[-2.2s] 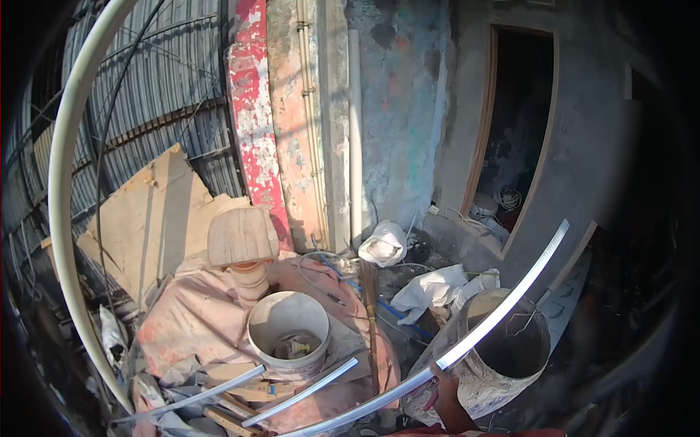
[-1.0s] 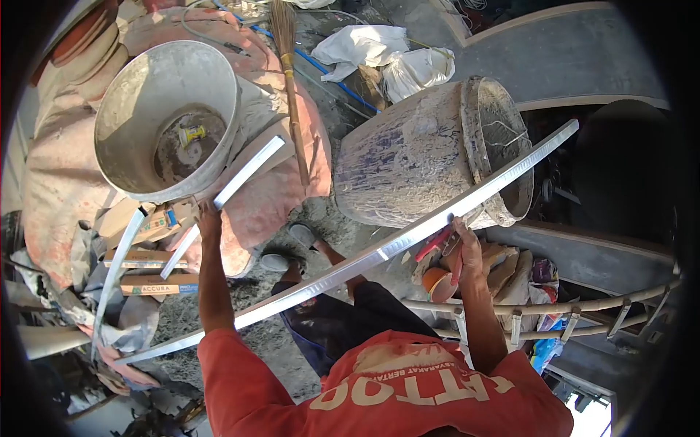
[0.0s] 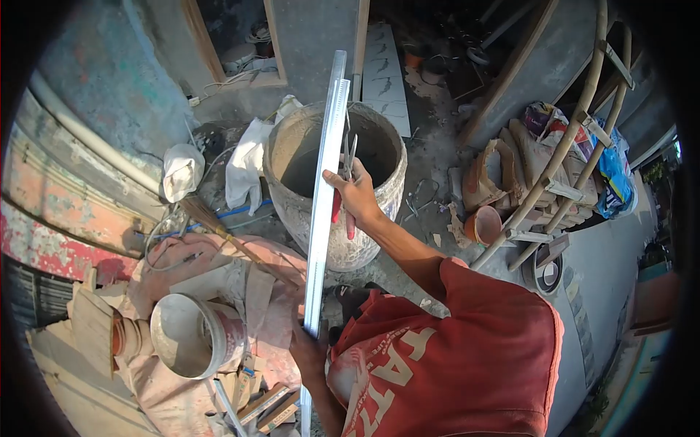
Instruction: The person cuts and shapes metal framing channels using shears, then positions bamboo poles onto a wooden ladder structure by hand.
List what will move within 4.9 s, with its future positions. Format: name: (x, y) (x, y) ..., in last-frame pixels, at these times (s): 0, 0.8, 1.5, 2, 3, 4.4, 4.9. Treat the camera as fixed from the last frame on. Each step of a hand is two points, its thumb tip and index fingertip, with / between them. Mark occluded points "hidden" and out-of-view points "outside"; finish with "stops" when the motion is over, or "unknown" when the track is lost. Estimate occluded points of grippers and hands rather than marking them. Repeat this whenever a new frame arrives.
long metal channel: (314, 279) (319, 259) (308, 287) (311, 337) (314, 328) (313, 331) (326, 338)
short metal channel: (320, 224) (326, 169) (312, 186) (310, 254) (308, 241) (293, 200) (192, 305)
red-handled shears: (349, 180) (339, 125) (346, 116) (351, 106) (343, 95) (305, 81) (184, 200)
left hand: (325, 321)/(298, 309) (320, 284)/(304, 277) (320, 287)/(303, 278) (312, 346)/(296, 340) (307, 338)/(309, 337) (310, 336)/(312, 337) (325, 350)/(318, 350)
right hand: (324, 175)/(332, 167) (326, 107)/(340, 101) (324, 103)/(331, 106) (326, 95)/(336, 101) (325, 97)/(330, 79) (283, 86)/(290, 61) (178, 213)/(163, 200)

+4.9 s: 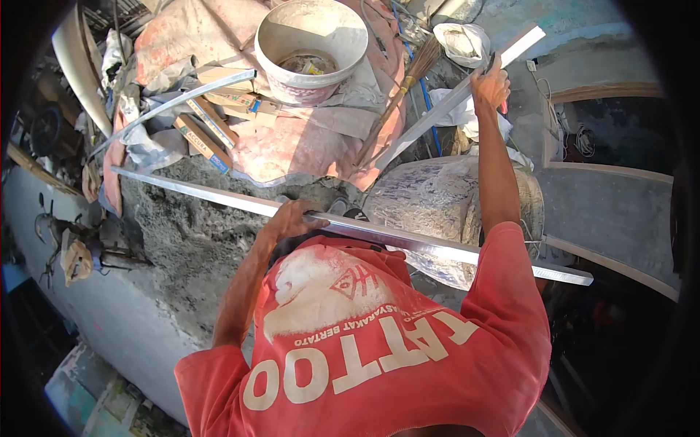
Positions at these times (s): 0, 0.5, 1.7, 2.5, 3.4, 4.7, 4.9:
long metal channel: (339, 224) (344, 221) (403, 136) (398, 152) (401, 161) (397, 141) (398, 148)
short metal channel: (451, 102) (412, 116) stops
red-handled shears: (495, 79) (436, 46) (402, 213) (396, 194) (397, 201) (395, 183) (391, 189)
left hand: (326, 225)/(319, 211) (328, 221)/(321, 207) (400, 138)/(386, 137) (394, 161)/(380, 143) (396, 170)/(389, 152) (398, 157)/(382, 135) (397, 163)/(383, 138)
right hand: (481, 67)/(497, 55) (426, 43)/(438, 25) (390, 217)/(394, 222) (390, 199)/(394, 206) (396, 205)/(401, 210) (386, 192)/(395, 200) (384, 196)/(392, 204)

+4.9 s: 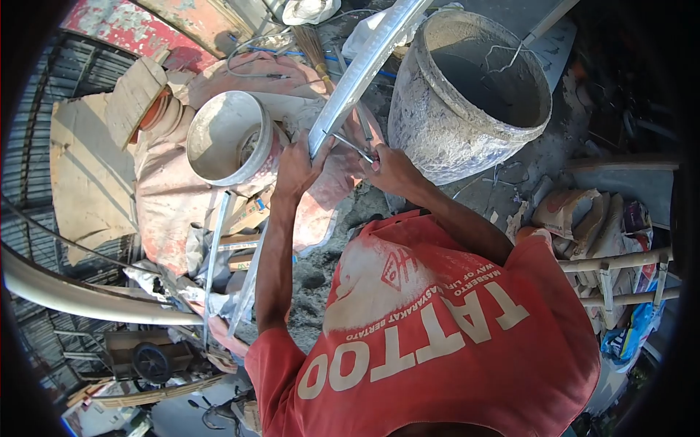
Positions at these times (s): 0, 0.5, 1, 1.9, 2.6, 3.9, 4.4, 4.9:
long metal channel: (323, 131) (323, 137) (313, 133) (316, 136) (322, 143) (322, 145) (287, 131) (302, 127)
red-handled shears: (362, 154) (364, 157) (381, 155) (365, 150) (368, 156) (357, 162) (370, 182) (350, 148)
left hand: (332, 140)/(310, 138) (331, 147)/(313, 137) (324, 140)/(320, 145) (327, 149)/(309, 136) (330, 160)/(315, 140) (326, 161)/(307, 147) (299, 150)/(280, 137) (309, 138)/(298, 137)
right hand: (361, 164)/(377, 161) (363, 165)/(375, 162) (380, 169)/(393, 159) (366, 167)/(380, 160) (366, 167)/(381, 167) (358, 179)/(376, 169) (367, 195)/(380, 179) (345, 165)/(359, 154)

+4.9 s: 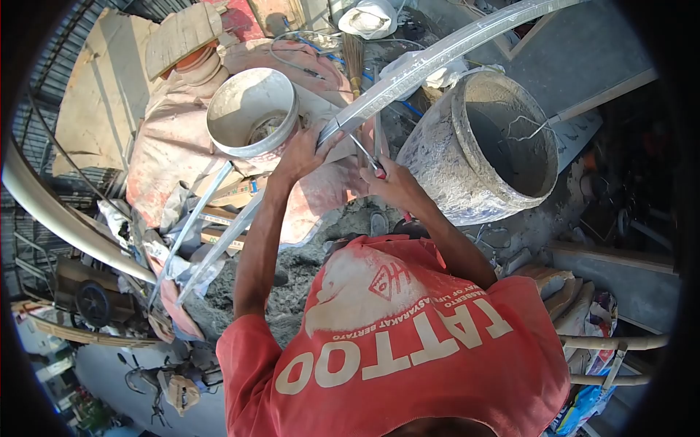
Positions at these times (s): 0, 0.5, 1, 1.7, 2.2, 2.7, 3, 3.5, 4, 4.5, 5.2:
long metal channel: (336, 126) (344, 125) (344, 129) (352, 136) (351, 136) (342, 137) (351, 139) (333, 130) (338, 134) (343, 137) (333, 138)
red-handled shears: (372, 161) (374, 159) (374, 163) (378, 170) (376, 169) (373, 172) (378, 173) (382, 184) (373, 167) (375, 167) (363, 169)
left hand: (339, 137)/(328, 133) (348, 137)/(332, 126) (348, 143)/(334, 129) (353, 151)/(340, 135) (357, 155)/(340, 134) (343, 157)/(334, 135) (350, 160)/(340, 139) (329, 149)/(323, 128) (335, 154)/(329, 130) (338, 161)/(331, 131) (328, 161)/(323, 134)
right hand: (363, 173)/(376, 169) (367, 169)/(376, 160) (366, 175)/(378, 168) (373, 181)/(381, 180) (369, 175)/(381, 171) (365, 181)/(375, 171) (373, 185)/(384, 177) (377, 202)/(377, 200) (367, 182)/(374, 179) (368, 179)/(380, 181) (356, 177)/(367, 173)

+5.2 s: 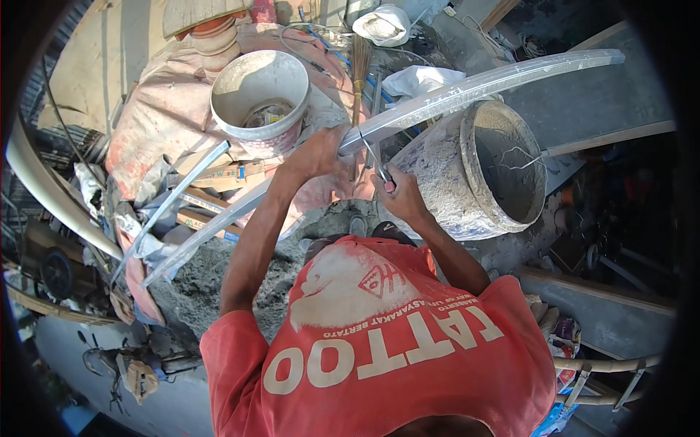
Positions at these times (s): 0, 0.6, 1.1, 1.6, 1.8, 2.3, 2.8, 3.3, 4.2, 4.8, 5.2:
long metal channel: (358, 137) (318, 102) (349, 110) (351, 110) (353, 113) (353, 120) (352, 125) (347, 128) (341, 103) (358, 127) (365, 135)
red-handled shears: (382, 173) (393, 209) (381, 167) (375, 156) (377, 157) (377, 163) (381, 166) (381, 170) (373, 149) (393, 162) (393, 170)
left hand: (348, 159)/(347, 131) (327, 116)/(312, 110) (352, 124)/(340, 121) (357, 124)/(341, 119) (359, 129)/(343, 117) (358, 136)/(343, 120) (356, 142)/(343, 124) (354, 146)/(344, 127) (341, 109)/(328, 117) (362, 144)/(349, 126) (370, 158)/(355, 132)
right hand: (374, 179)/(383, 178) (386, 217)/(382, 226) (375, 178)/(381, 180) (369, 164)/(380, 171) (370, 163)/(383, 170) (373, 167)/(383, 172) (381, 170)/(386, 170) (376, 174)/(384, 177) (363, 162)/(374, 170) (379, 174)/(400, 179) (381, 179)/(396, 186)

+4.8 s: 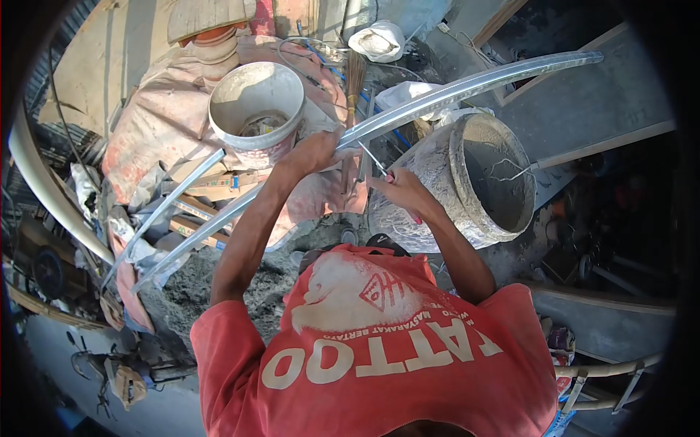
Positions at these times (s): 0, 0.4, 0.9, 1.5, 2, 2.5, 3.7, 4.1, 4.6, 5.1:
long metal channel: (350, 137) (356, 145) (356, 148) (362, 158) (367, 162) (369, 175) (360, 167) (357, 167) (347, 165) (392, 129)
red-handled shears: (383, 170) (383, 179) (381, 182) (384, 191) (387, 196) (390, 202) (383, 203) (379, 202) (375, 197) (355, 206)
left hand: (353, 153)/(341, 136) (361, 167)/(347, 141) (349, 164)/(347, 142) (349, 178)/(347, 155) (355, 181)/(360, 147) (359, 190)/(358, 168) (346, 177)/(342, 168) (343, 176)/(340, 167) (344, 178)/(339, 161) (411, 138)/(387, 119)
right hand: (369, 182)/(390, 188) (371, 187)/(386, 194) (371, 189)/(384, 198) (369, 199)/(389, 209) (376, 201)/(391, 210) (379, 208)/(394, 215) (374, 209)/(388, 217) (372, 209)/(385, 215) (373, 204)/(386, 210) (354, 216)/(370, 218)

